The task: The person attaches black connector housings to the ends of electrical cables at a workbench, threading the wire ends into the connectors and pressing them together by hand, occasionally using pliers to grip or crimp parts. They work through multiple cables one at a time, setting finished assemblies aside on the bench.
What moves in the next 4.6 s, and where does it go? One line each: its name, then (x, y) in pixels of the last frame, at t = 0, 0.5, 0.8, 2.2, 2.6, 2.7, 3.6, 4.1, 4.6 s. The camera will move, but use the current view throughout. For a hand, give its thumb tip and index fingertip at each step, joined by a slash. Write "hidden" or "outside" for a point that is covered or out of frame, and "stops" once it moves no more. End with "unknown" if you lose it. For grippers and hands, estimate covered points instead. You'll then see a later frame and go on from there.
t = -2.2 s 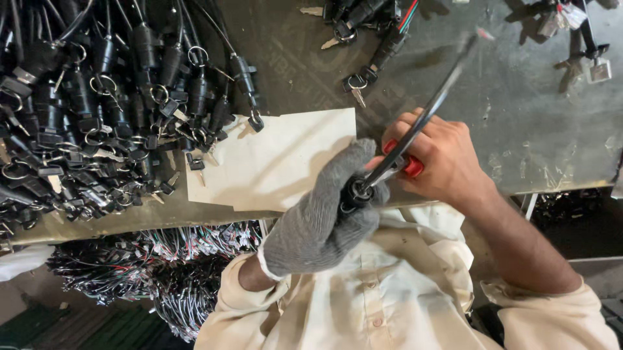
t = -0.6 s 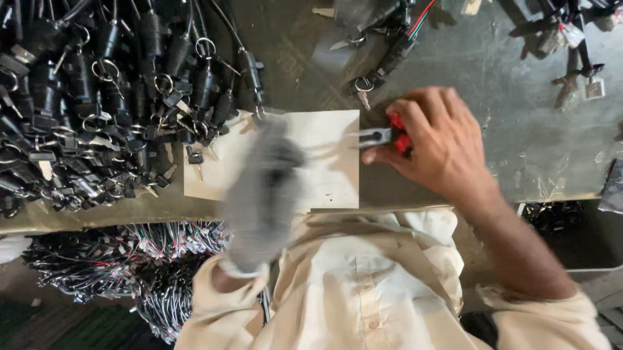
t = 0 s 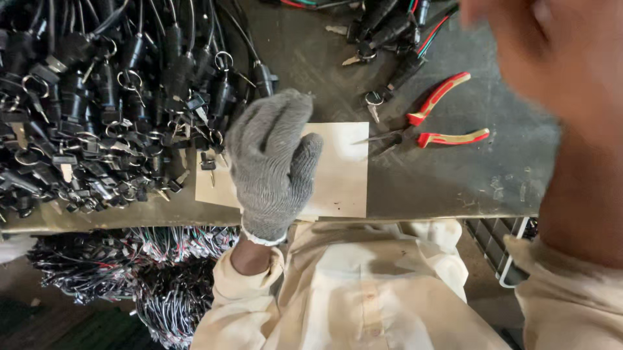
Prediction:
black key switch with cable: hidden (449, 148) (367, 278) (340, 112) (335, 121) (336, 122) (337, 133) (461, 240) (339, 150)
left hand: (321, 138)/(299, 101) (409, 208)/(417, 190) (417, 187)/(434, 181) (336, 144)/(346, 148) (336, 155)/(339, 153) (335, 157)/(339, 156) (325, 166)/(355, 170) (420, 250)/(428, 240) (376, 179)/(382, 155)
right hand: (504, 39)/(482, 50) (476, 158)/(448, 147) (374, 288)/(345, 263) outside unknown

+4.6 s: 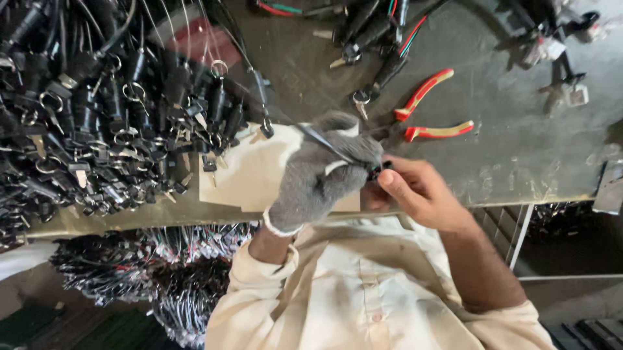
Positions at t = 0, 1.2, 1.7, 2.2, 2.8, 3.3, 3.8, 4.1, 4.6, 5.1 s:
red and yellow needle-nose pliers: (418, 119) (418, 119) (418, 119) (418, 119) (413, 121) (439, 116) (410, 162) (412, 151) (408, 172) (404, 170)
black key switch with cable: (331, 148) (324, 166) (337, 154) (341, 143) (364, 89) (403, 119) (418, 153) (405, 141) (410, 137) (418, 132)
left hand: (365, 174)/(369, 151) (378, 180)/(373, 151) (391, 192)/(394, 155) (383, 193)/(387, 181) (351, 152)/(363, 138) (364, 161)/(386, 142) (364, 176)/(376, 133) (372, 187)/(359, 129) (371, 181)/(363, 143) (379, 185)/(368, 134)
right hand: (376, 180)/(370, 148) (387, 179)/(386, 150) (386, 181)/(369, 172) (381, 202)/(361, 188) (400, 149)/(419, 94) (416, 141)/(440, 115) (380, 151)/(411, 145) (400, 157)/(410, 135) (400, 174)/(413, 160) (386, 175)/(401, 156)

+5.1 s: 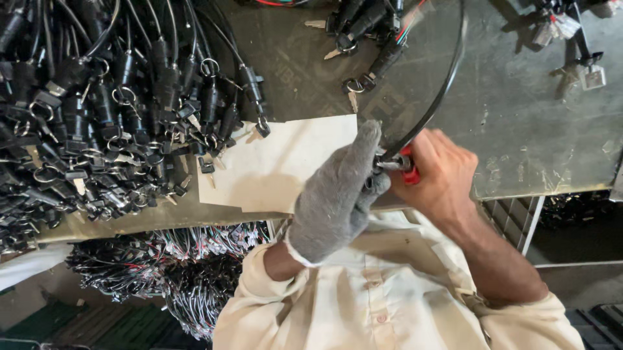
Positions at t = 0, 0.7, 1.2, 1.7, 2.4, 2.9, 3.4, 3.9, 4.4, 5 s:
red and yellow needle-nose pliers: (407, 165) (401, 147) (425, 112) stops
black key switch with cable: (421, 124) (417, 128) (326, 110) (236, 93) stops
black key switch with cable: hidden hidden hidden hidden (450, 125) (352, 188) (418, 234) (365, 121) (319, 153) (367, 105)
left hand: (381, 182)/(366, 130) (368, 164)/(359, 118) (305, 138)/(242, 84) (349, 138)/(336, 93) (394, 198)/(392, 169) (313, 192)/(341, 161) (418, 242)/(427, 235) (363, 154)/(376, 145) (371, 166)/(341, 131) (376, 172)/(374, 133)
right hand: (389, 170)/(404, 149) (385, 155)/(402, 125) unknown

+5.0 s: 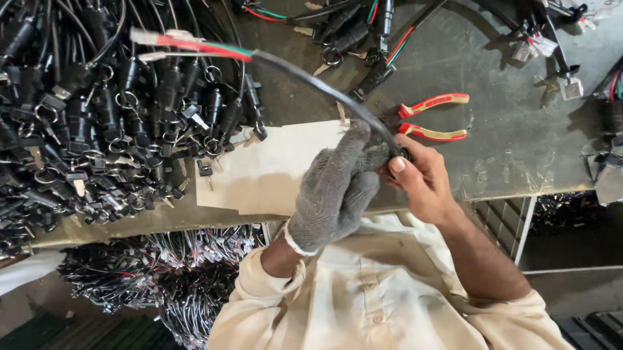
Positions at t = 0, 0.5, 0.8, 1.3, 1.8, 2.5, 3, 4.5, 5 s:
red and yellow needle-nose pliers: (417, 119) (417, 119) (417, 119) (417, 119) (408, 116) (396, 166) (386, 166) (383, 138) (402, 127)
black key switch with cable: (360, 112) (319, 165) (313, 203) (348, 126) (353, 112) (400, 143) (375, 133) (291, 137) hidden
left hand: (369, 174)/(366, 137) (374, 207)/(380, 174) (363, 244)/(372, 219) (356, 184)/(358, 151) (339, 172)/(350, 158) (344, 190)/(356, 140) (365, 187)/(336, 140) (308, 155)/(281, 102) (291, 123)/(262, 84)
right hand: (391, 165)/(380, 160) (367, 189)/(356, 185) (373, 226)/(344, 196) (372, 185)/(379, 148) (398, 136)/(418, 109) (365, 157)/(397, 150) (378, 174)/(385, 152) (369, 159)/(383, 122) unknown

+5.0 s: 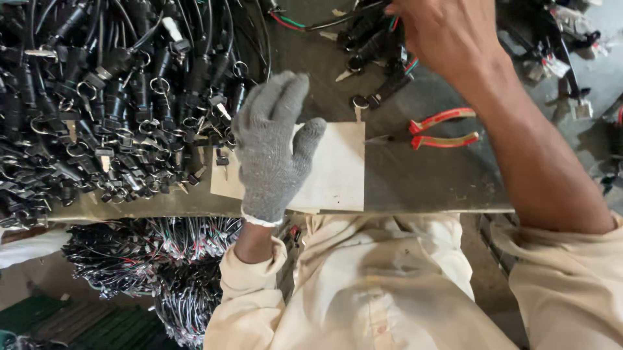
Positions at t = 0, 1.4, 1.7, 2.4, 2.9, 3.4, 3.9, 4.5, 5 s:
black key switch with cable: hidden (378, 167) (465, 181) (380, 187) (450, 215) (329, 156) (326, 178) (359, 139) (334, 203)
left hand: (320, 118)/(298, 77) (373, 215)/(392, 199) (417, 209)/(418, 187) (383, 215)/(387, 223) (406, 225)/(404, 220) (371, 173)/(363, 150) (384, 192)/(367, 161) (374, 196)/(357, 149) (381, 238)/(392, 212)

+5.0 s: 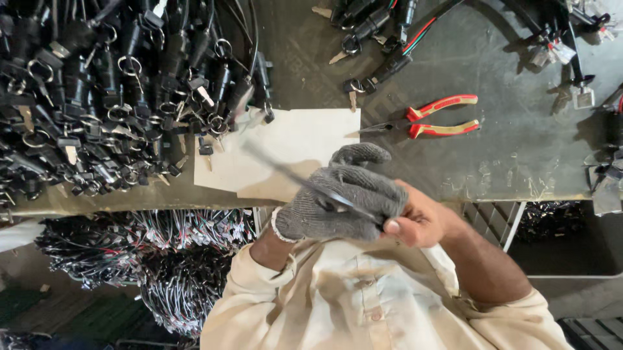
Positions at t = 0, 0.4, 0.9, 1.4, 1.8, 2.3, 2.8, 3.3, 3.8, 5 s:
red and yellow needle-nose pliers: (428, 121) (428, 121) (428, 123) (409, 172) (405, 172) (410, 175) (397, 182) (406, 181) (428, 116) (428, 116)
black key switch with cable: (326, 192) (365, 107) (398, 122) (418, 155) (407, 140) (414, 137) (414, 134) (422, 158) hidden hidden
black key switch with cable: (399, 58) (399, 58) (399, 58) (399, 58) (399, 58) (399, 58) (399, 58) (399, 58) (399, 58) (333, 193)
left hand: (376, 229)/(387, 202) (367, 172)/(371, 144) (368, 172)/(372, 154) (378, 213)/(378, 180) (378, 196)/(367, 156) (382, 186)/(368, 150) (374, 183)/(370, 139) (373, 209)/(384, 156) (260, 95)/(171, 42) (384, 204)/(389, 168)
right hand: (385, 221)/(348, 193) (376, 174)/(390, 141) (414, 144)/(436, 115) (382, 168)/(409, 156) (383, 170)/(396, 147) (394, 172)/(409, 160) (378, 188)/(397, 165) (377, 185)/(388, 158) (435, 61)/(433, 29) (372, 218)/(353, 204)

